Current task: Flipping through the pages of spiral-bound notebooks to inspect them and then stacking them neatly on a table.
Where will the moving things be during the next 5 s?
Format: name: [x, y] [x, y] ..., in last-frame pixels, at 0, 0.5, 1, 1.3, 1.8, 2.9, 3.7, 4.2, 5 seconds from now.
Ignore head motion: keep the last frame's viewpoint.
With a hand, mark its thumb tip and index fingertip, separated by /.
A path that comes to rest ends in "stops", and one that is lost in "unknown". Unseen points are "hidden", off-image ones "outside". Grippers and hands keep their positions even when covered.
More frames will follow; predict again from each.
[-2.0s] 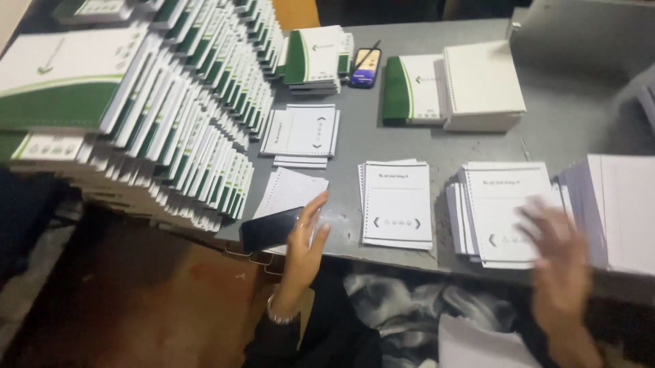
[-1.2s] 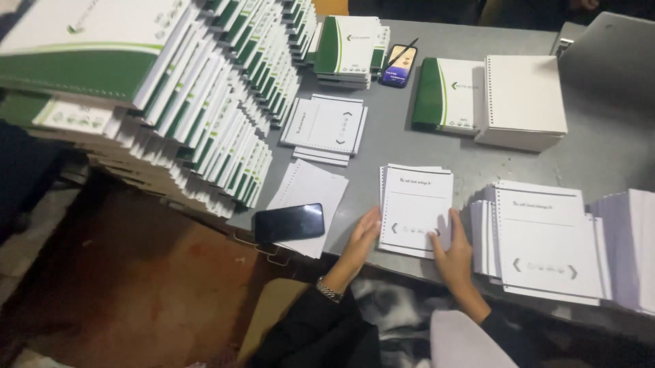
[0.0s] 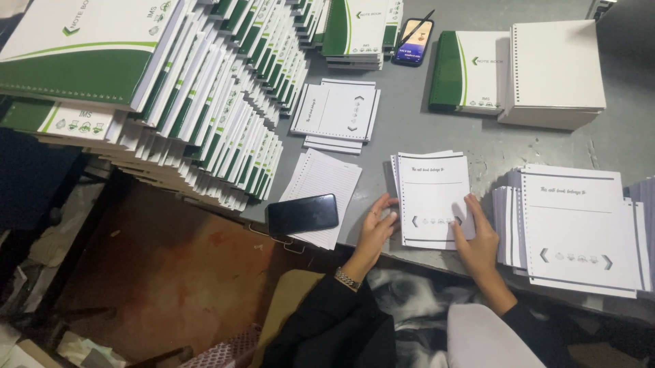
stack of punched notebook pages with title sheet: [434, 199] [428, 211] [422, 214] [430, 223] stops
left hand: [394, 214]/[387, 195] [385, 206]/[395, 203] [396, 216]/[391, 203] [402, 224]/[401, 211] [400, 221]/[400, 212] [402, 218]/[397, 207] stops

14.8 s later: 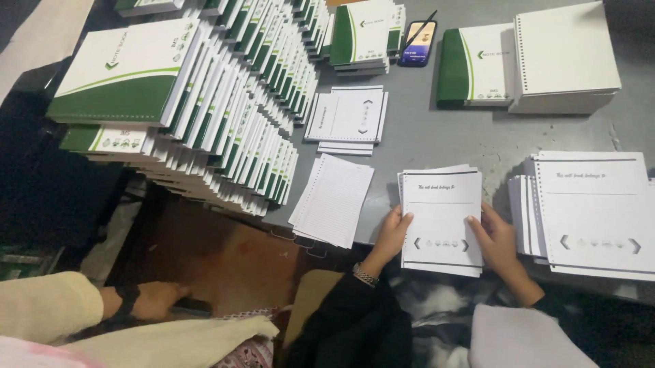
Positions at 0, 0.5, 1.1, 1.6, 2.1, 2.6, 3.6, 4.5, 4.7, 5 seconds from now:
stack of punched notebook pages with title sheet: [441, 220] [445, 196] [449, 205] [451, 208] [449, 205] [448, 203] [449, 200] [349, 103] [349, 106] [352, 112]
left hand: [411, 211]/[412, 207] [403, 201]/[409, 189] [413, 211]/[409, 195] [411, 209]/[413, 202] [410, 208]/[409, 187] [416, 209]/[390, 175] [404, 204]/[407, 197] [327, 194]/[318, 176] [331, 200]/[321, 179] [334, 201]/[323, 180]
right hand: [470, 219]/[477, 200] [480, 209]/[480, 195] [476, 214]/[489, 187] [481, 213]/[479, 199] [474, 217]/[475, 201] [473, 219]/[478, 197] [469, 215]/[470, 204] [363, 114]/[376, 104] [363, 117]/[377, 107] [365, 118]/[379, 111]

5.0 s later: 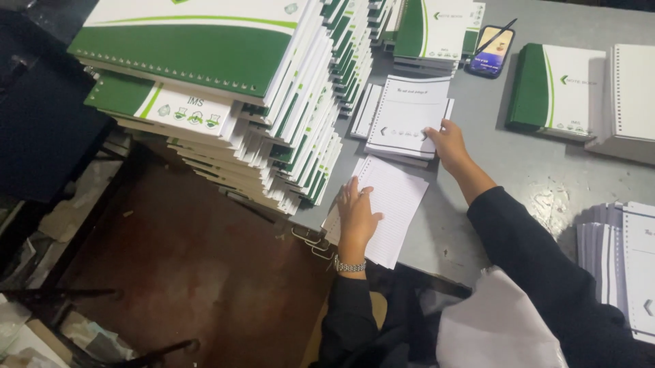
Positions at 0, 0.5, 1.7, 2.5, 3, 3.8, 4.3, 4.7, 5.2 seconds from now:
stack of punched notebook pages with title sheet: [643, 271] [643, 271] [630, 271] [617, 286] [535, 272] [485, 246] [495, 217] [522, 227] [494, 266]
left hand: [382, 214]/[371, 188] [383, 220]/[372, 189] [652, 283]/[607, 252] [634, 292]/[606, 263] [552, 294]/[557, 273] [476, 258]/[473, 240] [496, 269]/[491, 254] [561, 308]/[563, 283] [501, 276]/[489, 241]
right hand: [425, 125]/[438, 119] [442, 170]/[459, 143] outside outside [612, 324]/[625, 299] [532, 265]/[543, 242] [496, 290]/[544, 259] [556, 268]/[555, 257] [577, 307]/[559, 275]

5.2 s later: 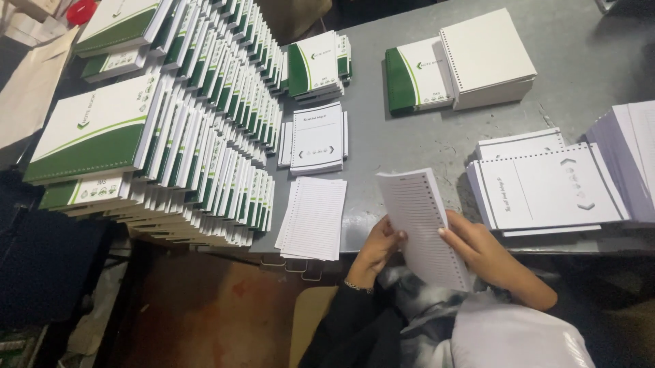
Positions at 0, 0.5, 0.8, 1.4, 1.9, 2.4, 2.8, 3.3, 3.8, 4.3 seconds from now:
stack of punched notebook pages with title sheet: [423, 227] [416, 222] [414, 224] [407, 225] [408, 224] [408, 225] [412, 221] [414, 230] [416, 225] [418, 222]
left hand: [409, 230]/[401, 207] [401, 218]/[390, 212] [400, 224]/[387, 216] [386, 222]/[382, 216] [385, 221]/[382, 219] [381, 217]/[385, 213] [380, 218]/[381, 205] [388, 228]/[387, 215] [392, 228]/[387, 213] [391, 227]/[385, 210]
right hand: [438, 227]/[427, 210] [432, 220]/[436, 203] [431, 224]/[438, 215] [430, 230]/[421, 215] [432, 228]/[430, 212] [439, 222]/[433, 205] [437, 224]/[443, 205] [441, 221]/[434, 211] [434, 217]/[438, 215] [421, 225]/[434, 205]

